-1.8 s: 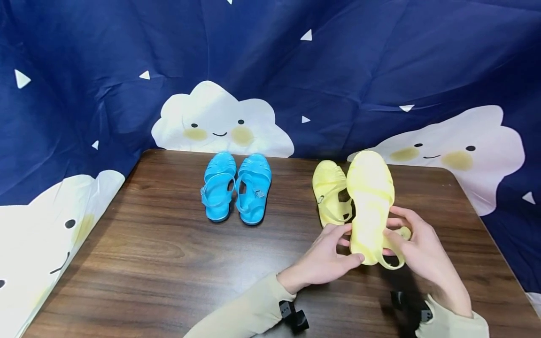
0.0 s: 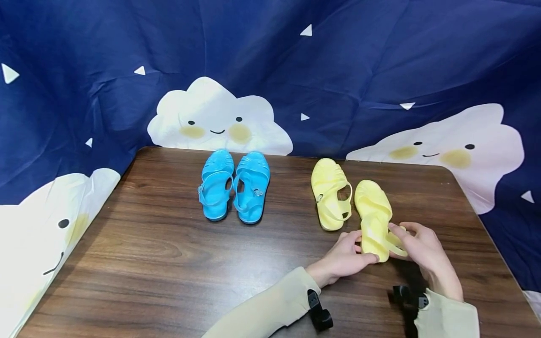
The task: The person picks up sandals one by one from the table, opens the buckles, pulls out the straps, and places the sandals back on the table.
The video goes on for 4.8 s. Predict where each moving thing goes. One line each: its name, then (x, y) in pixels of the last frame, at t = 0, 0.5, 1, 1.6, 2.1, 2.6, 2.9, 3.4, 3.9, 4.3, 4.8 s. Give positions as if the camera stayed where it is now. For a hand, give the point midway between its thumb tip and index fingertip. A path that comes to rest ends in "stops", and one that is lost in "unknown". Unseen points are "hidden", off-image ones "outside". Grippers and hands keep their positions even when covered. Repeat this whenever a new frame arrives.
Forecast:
yellow jelly sandal: (374, 220) (375, 212) (376, 206) stops
left hand: (379, 244) (382, 239) (384, 233) (385, 231) (382, 256) (312, 221) (301, 209) (315, 203) (324, 204) stops
right hand: (401, 225) (402, 221) (402, 215) (403, 214) (413, 211) (406, 199) (380, 192) (357, 199) (352, 198) (349, 201) (343, 206)

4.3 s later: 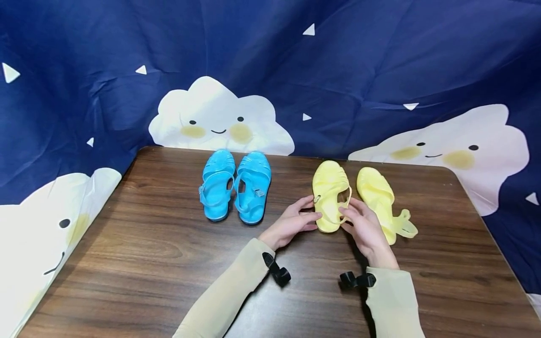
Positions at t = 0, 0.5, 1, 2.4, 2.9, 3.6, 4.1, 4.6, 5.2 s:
yellow jelly sandal: (330, 196) (327, 199) (322, 204) (310, 219) (308, 228) (303, 250) (301, 259) stops
left hand: (325, 205) (323, 204) (323, 210) (307, 224) (303, 234) (296, 260) (292, 273) (292, 277) (294, 278)
right hand: (350, 202) (345, 207) (340, 211) (329, 223) (327, 235) (321, 243) (323, 254) (324, 243) (295, 265)

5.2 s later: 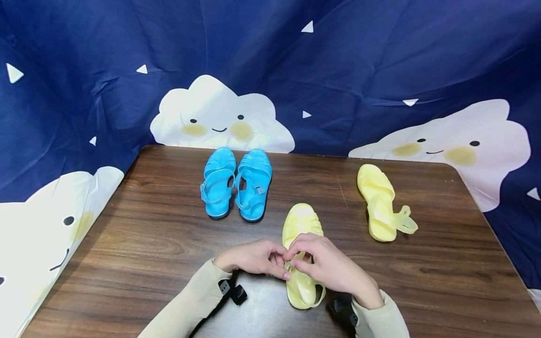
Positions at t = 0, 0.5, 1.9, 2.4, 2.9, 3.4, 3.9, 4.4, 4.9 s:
right hand: (295, 261) (295, 267) (302, 272) (301, 270) (298, 270) stops

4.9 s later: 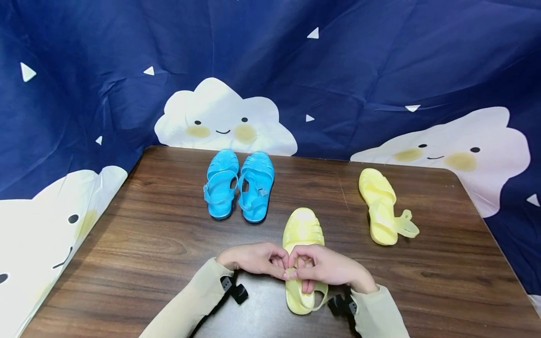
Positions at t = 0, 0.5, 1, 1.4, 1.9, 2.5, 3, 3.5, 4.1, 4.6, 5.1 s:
right hand: (297, 272) (295, 266) (300, 265) (306, 270) (301, 270) (302, 268) (303, 267) (300, 267) (303, 267) (305, 264) (308, 261)

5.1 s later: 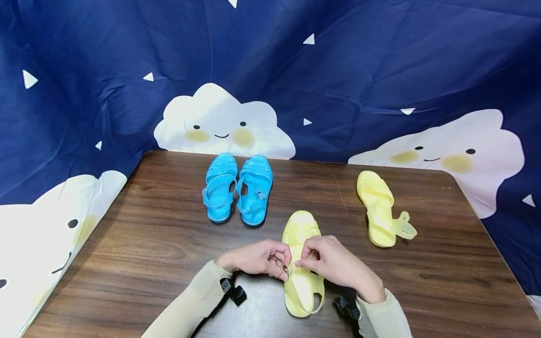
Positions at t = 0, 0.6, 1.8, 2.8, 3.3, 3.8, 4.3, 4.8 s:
left hand: (291, 274) (290, 273) (291, 251) (291, 248) (294, 249) (297, 249) (299, 247) (300, 241)
right hand: (306, 263) (316, 246) (298, 261) (330, 241) (318, 246) (318, 245) (319, 243) (319, 237)

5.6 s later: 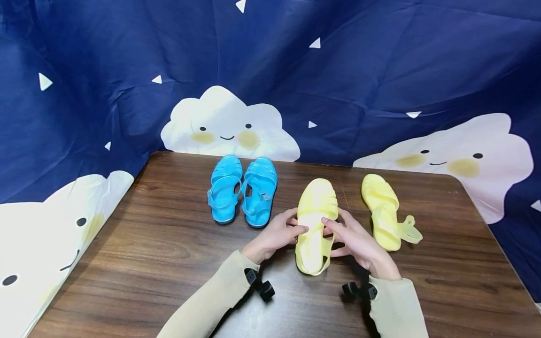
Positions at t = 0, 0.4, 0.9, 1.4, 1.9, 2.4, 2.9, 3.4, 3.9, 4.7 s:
yellow jelly sandal: (315, 226) (322, 217) (326, 209) (328, 208) stops
left hand: (310, 217) (313, 209) (318, 205) (319, 205) (323, 209) (326, 213) (325, 212) (326, 212) (326, 213) (303, 191)
right hand: (333, 212) (340, 203) (346, 200) (346, 201) (344, 203) (347, 203) (347, 203) (346, 203) (347, 203) (370, 192)

